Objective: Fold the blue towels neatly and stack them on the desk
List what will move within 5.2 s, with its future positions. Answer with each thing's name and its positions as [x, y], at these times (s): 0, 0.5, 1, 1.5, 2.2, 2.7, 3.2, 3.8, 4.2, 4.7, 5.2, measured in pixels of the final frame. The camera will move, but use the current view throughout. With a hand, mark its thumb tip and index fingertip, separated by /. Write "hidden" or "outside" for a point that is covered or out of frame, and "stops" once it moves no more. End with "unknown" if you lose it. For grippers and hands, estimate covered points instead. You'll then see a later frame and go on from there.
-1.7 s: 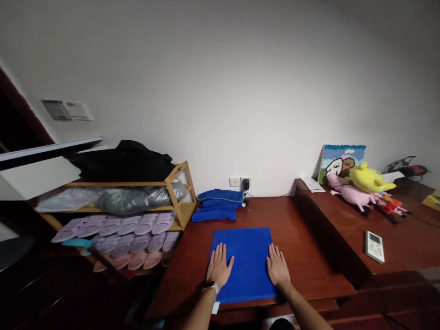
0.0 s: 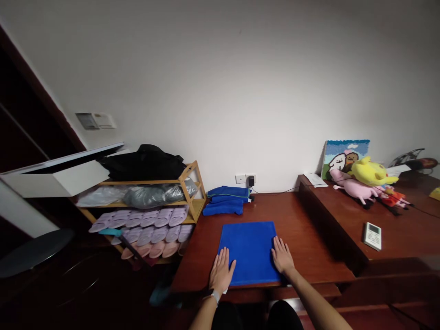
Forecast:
left hand: [235, 260]/[228, 248] [272, 276]/[269, 257] [272, 280]/[271, 260] [234, 279]/[228, 261] [232, 279]/[229, 261] [271, 250]/[271, 239] [240, 246]/[235, 235] [233, 246]/[227, 236] [236, 242]/[233, 235] [270, 236]/[268, 229] [250, 240]/[245, 230]
right hand: [272, 249]/[274, 238] [274, 267]/[276, 253] [275, 268]/[274, 255] [275, 269]/[276, 255] [277, 261]/[278, 249] [271, 250]/[272, 240] [271, 249]/[273, 239] [271, 239]/[274, 231] [267, 237]/[270, 228] stops

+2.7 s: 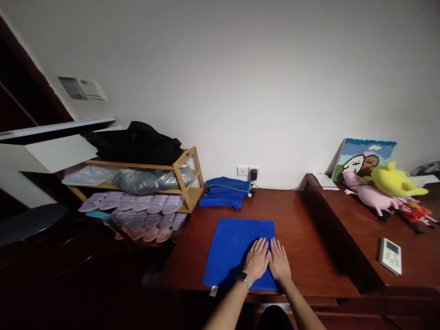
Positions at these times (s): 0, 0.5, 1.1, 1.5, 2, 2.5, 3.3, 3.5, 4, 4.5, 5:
left hand: [269, 254]/[269, 242] [236, 245]/[231, 232] [228, 244]/[222, 232] [232, 241]/[228, 232] [269, 238]/[267, 229] [246, 239]/[242, 228] [227, 235]/[221, 226] [227, 235]/[221, 225] [226, 235]/[220, 224] [267, 230]/[265, 219] [258, 234]/[256, 223]
right hand: [269, 253]/[271, 241] [268, 252]/[272, 241] [270, 241]/[273, 232] [265, 238]/[269, 229] [267, 240]/[267, 229] [266, 237]/[269, 228] [267, 235]/[270, 227] [267, 229]/[270, 221] stops

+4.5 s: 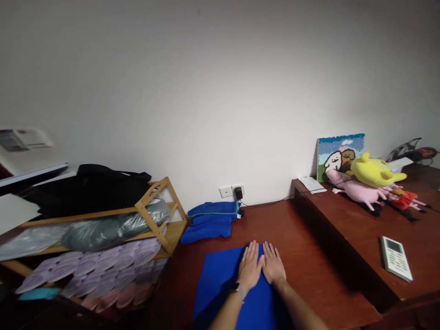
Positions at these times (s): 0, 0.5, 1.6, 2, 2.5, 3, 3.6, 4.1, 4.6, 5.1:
left hand: [262, 259]/[259, 245] [254, 267]/[251, 252] [220, 265]/[215, 253] [231, 263]/[229, 249] unknown

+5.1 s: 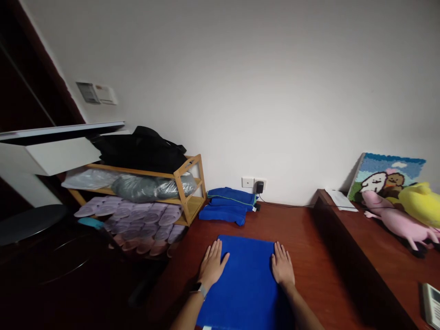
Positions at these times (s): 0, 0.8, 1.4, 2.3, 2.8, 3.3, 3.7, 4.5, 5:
left hand: [227, 254]/[221, 241] [261, 272]/[258, 252] [226, 265]/[219, 249] [261, 272]/[260, 253] [226, 262]/[221, 246] [227, 261]/[221, 246] [235, 251]/[230, 238] [227, 247]/[222, 235] [227, 247]/[222, 235]

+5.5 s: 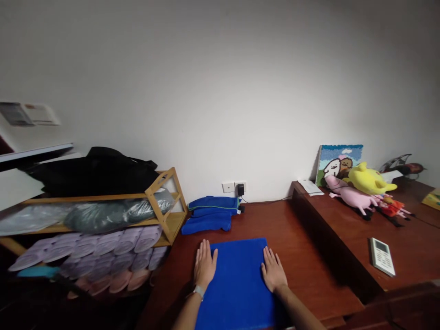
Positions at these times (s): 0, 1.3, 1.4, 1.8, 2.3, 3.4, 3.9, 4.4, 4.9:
left hand: [219, 251]/[212, 240] [219, 283]/[212, 266] [219, 282]/[212, 266] [218, 281]/[211, 265] [273, 293]/[269, 273] [216, 306]/[209, 286] [191, 314]/[184, 294] [181, 299]/[176, 285] [180, 301]/[177, 286]

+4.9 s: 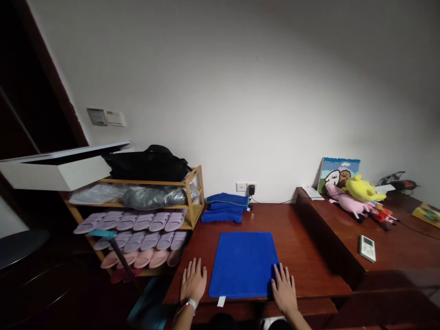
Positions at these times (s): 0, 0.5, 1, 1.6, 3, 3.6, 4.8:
blue towel with white tag: [245, 262] [247, 263] [266, 254] [280, 230] [282, 218] stops
folded blue towel: [222, 216] [222, 216] [222, 216] [222, 216] [222, 216] [223, 232] [230, 270]
right hand: [271, 280]/[273, 266] [235, 285]/[241, 268] [256, 273]/[261, 257] [274, 244]/[277, 233] [263, 223]/[260, 219] [235, 253]/[231, 245] [253, 268]/[251, 265]

